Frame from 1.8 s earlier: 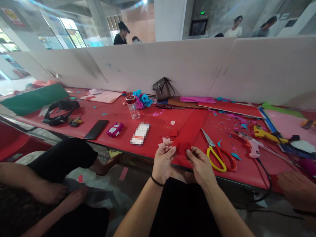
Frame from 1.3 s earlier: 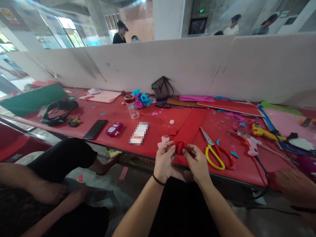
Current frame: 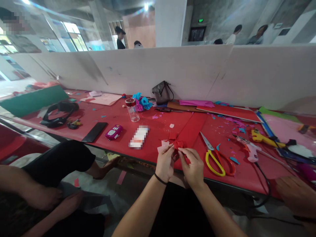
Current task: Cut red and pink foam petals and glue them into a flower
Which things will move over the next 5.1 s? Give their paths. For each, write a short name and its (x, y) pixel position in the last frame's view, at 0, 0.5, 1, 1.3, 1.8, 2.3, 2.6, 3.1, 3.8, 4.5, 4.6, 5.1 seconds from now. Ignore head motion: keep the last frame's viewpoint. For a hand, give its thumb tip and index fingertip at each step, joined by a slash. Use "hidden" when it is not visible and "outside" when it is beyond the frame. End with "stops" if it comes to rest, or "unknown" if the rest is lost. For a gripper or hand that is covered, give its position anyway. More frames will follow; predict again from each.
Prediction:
red petal: (178, 145) (176, 127) (175, 119) (176, 120) stops
left hand: (177, 145)/(174, 145) (177, 126)/(174, 124) (174, 121)/(172, 122) (175, 124)/(172, 124) (176, 125)/(172, 124) (169, 123)/(169, 124) (175, 125)/(175, 125) (175, 124)/(174, 126) (174, 123)/(175, 125) (167, 120)/(167, 122) (171, 122)/(171, 123) (174, 122)/(174, 121)
right hand: (181, 153)/(177, 150) (177, 127)/(177, 126) (175, 123)/(176, 123) (176, 123)/(178, 122) (177, 122)/(177, 124) (180, 123)/(179, 123) (177, 124)/(176, 125) (177, 124)/(176, 126) (177, 124)/(177, 125) (180, 123)/(182, 126) (179, 123)/(180, 125) (178, 123)/(179, 122)

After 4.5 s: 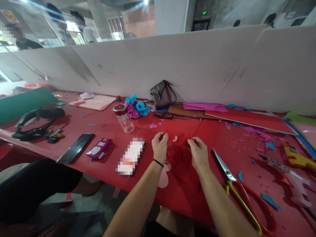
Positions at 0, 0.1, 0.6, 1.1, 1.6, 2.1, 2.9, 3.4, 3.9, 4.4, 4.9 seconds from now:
pink petal: (168, 167) (168, 167) (168, 167) (168, 167) (168, 167) (168, 167) (168, 167) (168, 167) (168, 167) (165, 166) (185, 138)
red petal: (185, 141) (183, 141) (183, 142) (172, 138) (177, 141) (171, 141) (168, 144) (168, 144) (168, 144) (168, 144) hidden
red petal: (170, 146) (175, 140) (176, 141) (180, 145) (184, 145) (176, 144) (179, 140) (180, 142) (167, 135) (168, 134) (177, 137)
left hand: (168, 134)/(168, 137) (174, 138)/(174, 138) (179, 139)/(179, 135) (170, 135)/(167, 136) (178, 140)/(173, 139) (168, 136)/(166, 130) (178, 139)/(178, 137) (180, 140)/(179, 142) (167, 131)/(164, 133) (169, 134)/(166, 132) (181, 139)/(179, 138)
right hand: (187, 139)/(189, 142) (186, 139)/(187, 142) (184, 139)/(186, 138) (178, 145)/(182, 143) (181, 142)/(179, 141) (183, 145)/(176, 136) (183, 141)/(185, 143) (181, 142)/(184, 139) (165, 177)/(164, 169) (168, 165)/(170, 166) (186, 139)/(184, 141)

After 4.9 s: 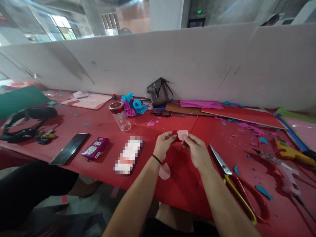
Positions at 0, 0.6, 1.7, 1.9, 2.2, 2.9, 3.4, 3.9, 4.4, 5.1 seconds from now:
yellow and red handled scissors: (230, 176) (230, 176) (230, 176) (230, 176) (230, 176) (230, 176) (230, 176) (240, 176) (197, 150) (193, 147)
pink petal: (183, 135) (182, 137) (180, 138) (180, 137) (181, 138) (178, 137) (178, 138) (174, 136) (174, 126) (174, 125)
red petal: (175, 134) (181, 142) (180, 142) hidden hidden hidden hidden hidden hidden hidden
left hand: (179, 136)/(177, 135) (181, 137)/(180, 137) (181, 138)/(178, 137) (183, 141)/(180, 136) (183, 141)/(180, 138) (182, 139)/(178, 139) (181, 139)/(179, 138) (177, 136)/(174, 136) (175, 127)/(174, 128) (175, 126)/(174, 126)
right hand: (184, 136)/(182, 138) (182, 138)/(182, 140) (183, 139)/(185, 138) (183, 140)/(185, 138) (182, 140)/(183, 140) (180, 140)/(182, 141) (214, 168)/(213, 158) (238, 188)/(239, 170) (188, 157)/(195, 144) (191, 148)/(188, 151)

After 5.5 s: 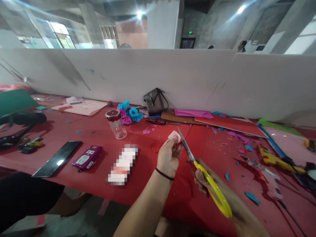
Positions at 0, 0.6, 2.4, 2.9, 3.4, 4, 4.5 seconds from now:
yellow and red handled scissors: (197, 166) (224, 226) outside outside (232, 216) (227, 187) outside
pink petal: (175, 137) (192, 170) (200, 183) (202, 186) (201, 181) (214, 207) (197, 176)
red petal: hidden hidden (199, 174) (200, 178) (196, 174) (196, 171) (196, 168)
left hand: (175, 138)/(173, 137) (191, 170)/(191, 172) (206, 184)/(200, 185) (208, 187)/(201, 187) (202, 182)/(200, 183) (215, 209)/(215, 209) (198, 179)/(195, 179)
right hand: (194, 168)/(187, 165) (221, 233)/(203, 208) outside/(217, 219) outside/(213, 226) unknown

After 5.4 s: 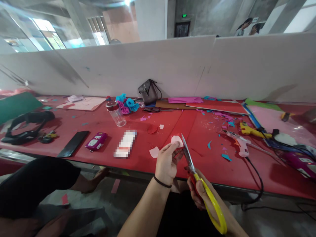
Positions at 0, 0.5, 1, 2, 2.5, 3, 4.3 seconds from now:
pink petal: (177, 142) (177, 142) (178, 143) (180, 150) (178, 151) (175, 150) (171, 152)
left hand: (179, 143)/(176, 145) (179, 143)/(176, 146) (180, 144)/(176, 147) (183, 151)/(177, 153) (181, 152)/(175, 153) (179, 151)/(173, 151) (174, 154)/(171, 153)
right hand: (196, 181)/(187, 182) (190, 181)/(185, 175) (196, 183)/(187, 178) (200, 178)/(187, 174) (199, 181)/(189, 173) (199, 181)/(189, 173) (200, 187)/(192, 172)

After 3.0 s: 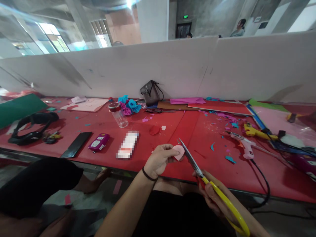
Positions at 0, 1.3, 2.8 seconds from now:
right hand: (203, 184)/(192, 175) (204, 190)/(195, 175) (200, 184)/(193, 182)

